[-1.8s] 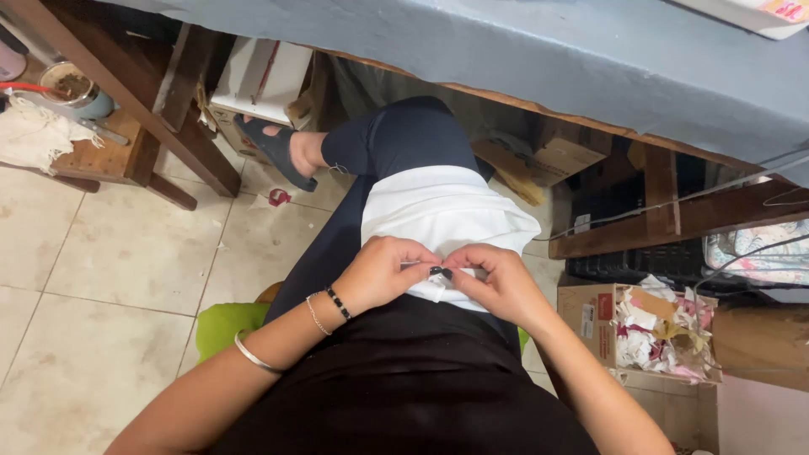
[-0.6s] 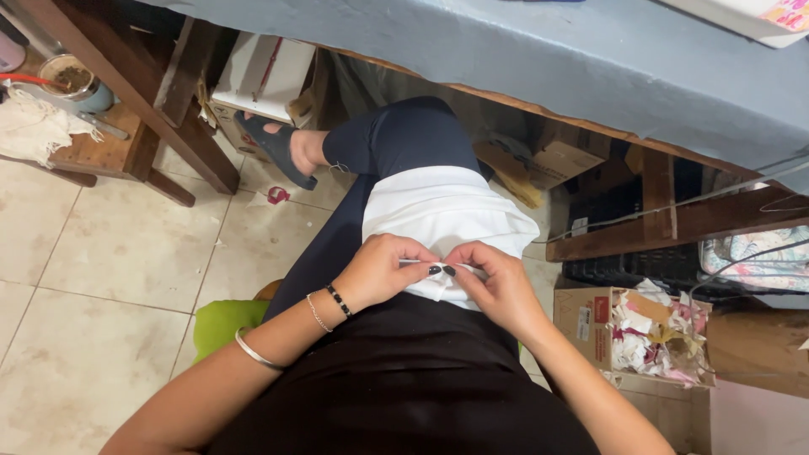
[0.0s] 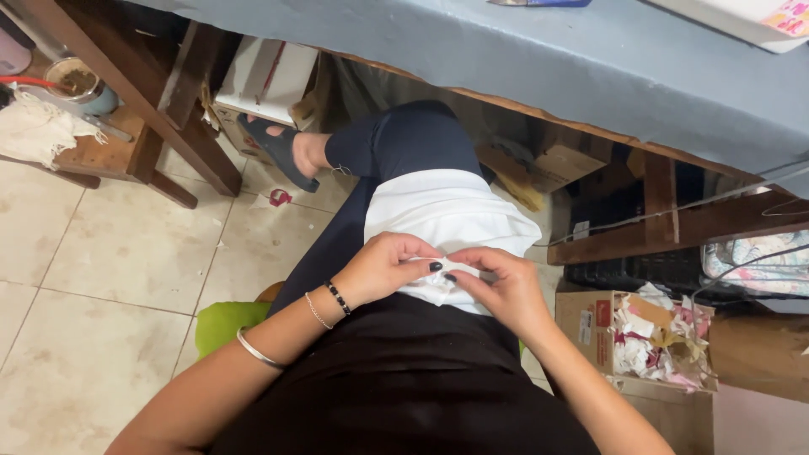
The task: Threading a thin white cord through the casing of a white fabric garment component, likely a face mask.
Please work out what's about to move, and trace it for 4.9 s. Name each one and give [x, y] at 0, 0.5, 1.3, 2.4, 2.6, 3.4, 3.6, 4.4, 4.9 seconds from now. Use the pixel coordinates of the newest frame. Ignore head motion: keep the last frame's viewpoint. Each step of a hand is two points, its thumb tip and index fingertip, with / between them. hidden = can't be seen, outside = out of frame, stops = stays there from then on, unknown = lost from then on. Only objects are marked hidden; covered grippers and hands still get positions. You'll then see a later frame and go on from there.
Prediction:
left hand: [438, 267]/[445, 258] [432, 273]/[434, 264] [435, 271]/[439, 264] [430, 272]/[430, 274] [432, 273]/[430, 276] [426, 270]/[428, 274] [429, 270]/[432, 270] [433, 263]/[438, 261] [431, 267]/[435, 263]
right hand: [449, 273]/[452, 258] [448, 272]/[450, 262] [448, 271]/[449, 265] [466, 258]/[449, 255] [461, 263]/[446, 262] [459, 270]/[459, 264] [456, 271]/[457, 261] [457, 264]/[453, 257] [454, 264]/[453, 260]

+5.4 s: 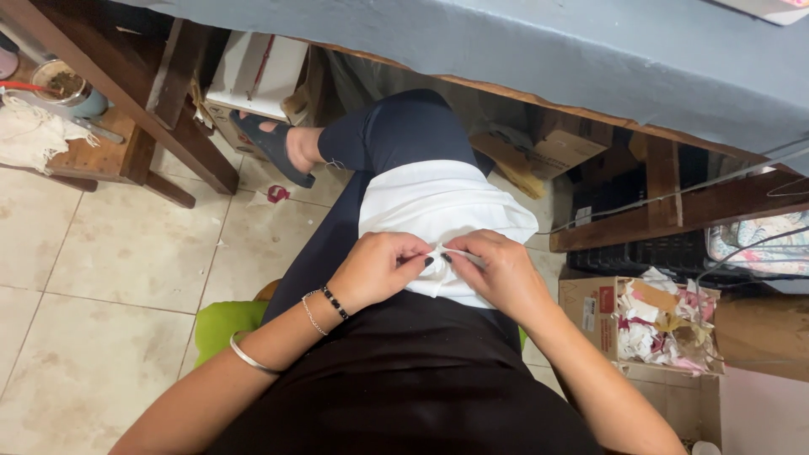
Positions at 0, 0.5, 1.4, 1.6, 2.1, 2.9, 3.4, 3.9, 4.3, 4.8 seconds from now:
left hand: [424, 262]/[430, 255] [425, 262]/[428, 261] [422, 256]/[428, 255] [423, 258]/[429, 254] [423, 258]/[434, 252] [439, 249]/[439, 250] [439, 252]/[439, 254] [438, 251]/[435, 254] [432, 241]/[441, 233] [437, 261]/[443, 255]

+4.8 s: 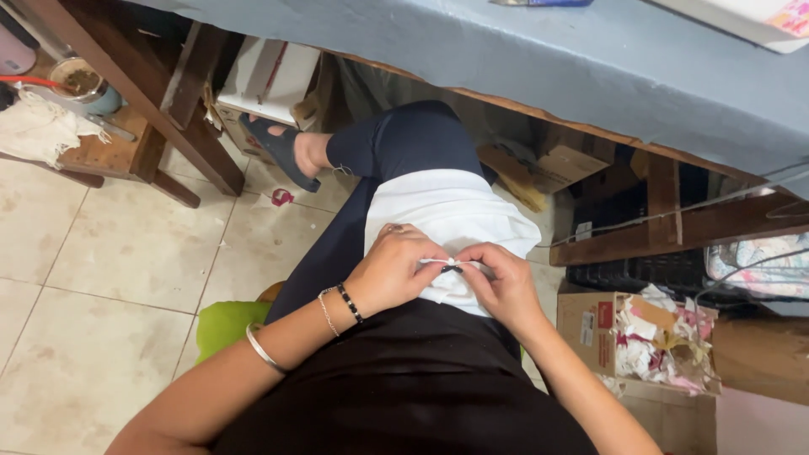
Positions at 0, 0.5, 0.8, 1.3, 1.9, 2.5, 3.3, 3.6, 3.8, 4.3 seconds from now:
right hand: [460, 265]/[460, 260] [460, 276]/[456, 271] [464, 269]/[465, 264] [461, 278]/[451, 272] [476, 266]/[472, 266] [466, 272]/[463, 257] [476, 265]/[462, 261] [501, 253]/[493, 252] [499, 255]/[493, 254] [469, 274]/[468, 262]

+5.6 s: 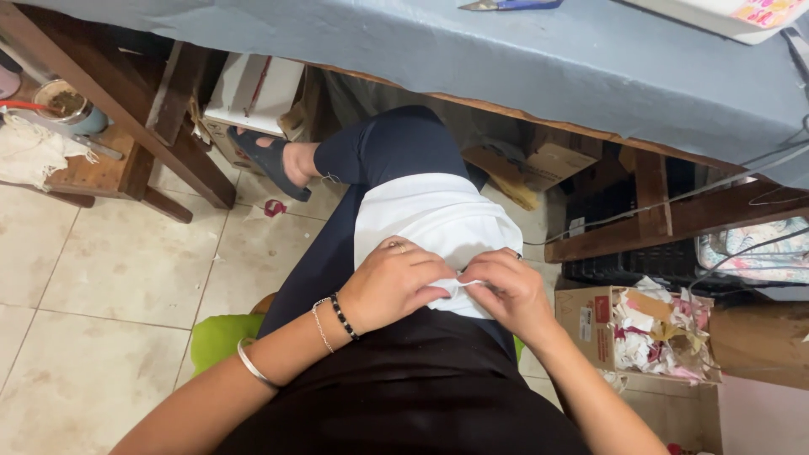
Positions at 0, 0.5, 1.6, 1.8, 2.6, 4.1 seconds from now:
left hand: [446, 290]/[450, 277] [442, 280]/[442, 280] [432, 268]/[438, 270] [436, 266]/[443, 264] [446, 304]/[442, 301] [444, 280]/[447, 275]
right hand: [463, 283]/[462, 281] [457, 289]/[466, 284] [456, 277]/[451, 269] [464, 285]/[460, 256] [475, 293]/[476, 293] [458, 283]/[456, 280]

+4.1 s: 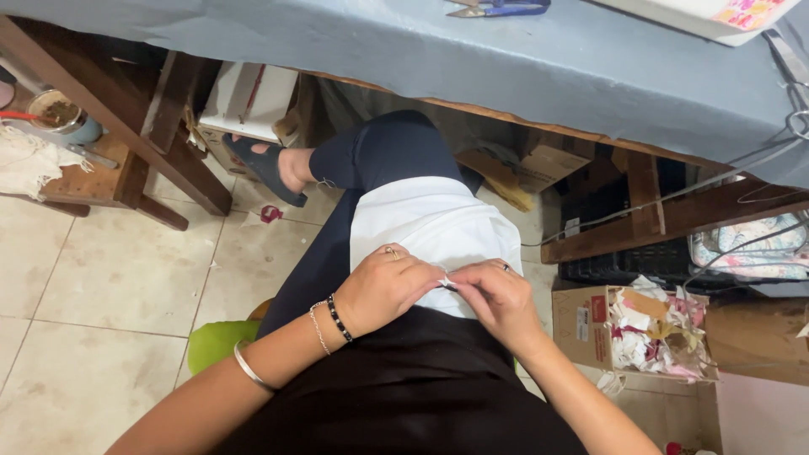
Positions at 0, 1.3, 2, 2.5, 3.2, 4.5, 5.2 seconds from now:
left hand: [440, 280]/[442, 275] [431, 270]/[436, 269] [434, 268]/[449, 255] [449, 268]/[456, 264] [446, 279]/[452, 271] [444, 271]/[452, 258] [448, 279]/[461, 275]
right hand: [453, 283]/[452, 280] [484, 278]/[475, 264] [463, 288]/[467, 261] [466, 282]/[477, 264] [476, 274]/[474, 275] [464, 276]/[465, 267] [468, 281]/[465, 278]

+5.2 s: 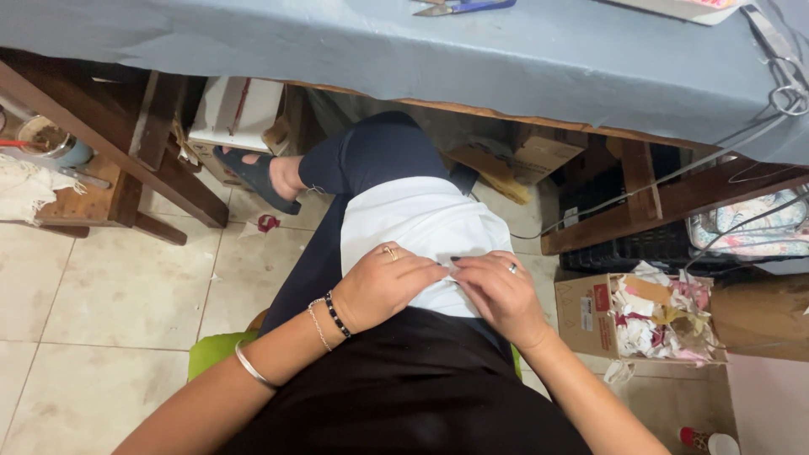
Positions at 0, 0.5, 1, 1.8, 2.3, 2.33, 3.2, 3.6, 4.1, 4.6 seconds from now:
left hand: [434, 277]/[447, 272] [432, 271]/[439, 260] [424, 273]/[433, 262] [431, 280]/[423, 249] [423, 277]/[430, 270] [423, 277]/[431, 270] [405, 260]/[409, 256] [425, 272]/[430, 274] stops
right hand: [456, 278]/[452, 275] [458, 279]/[452, 260] [456, 276]/[450, 260] [438, 285]/[434, 273] [447, 279]/[444, 268] [445, 281]/[443, 266] [495, 280]/[490, 275] [457, 283]/[455, 249] [442, 280]/[440, 261] [447, 279]/[447, 270]

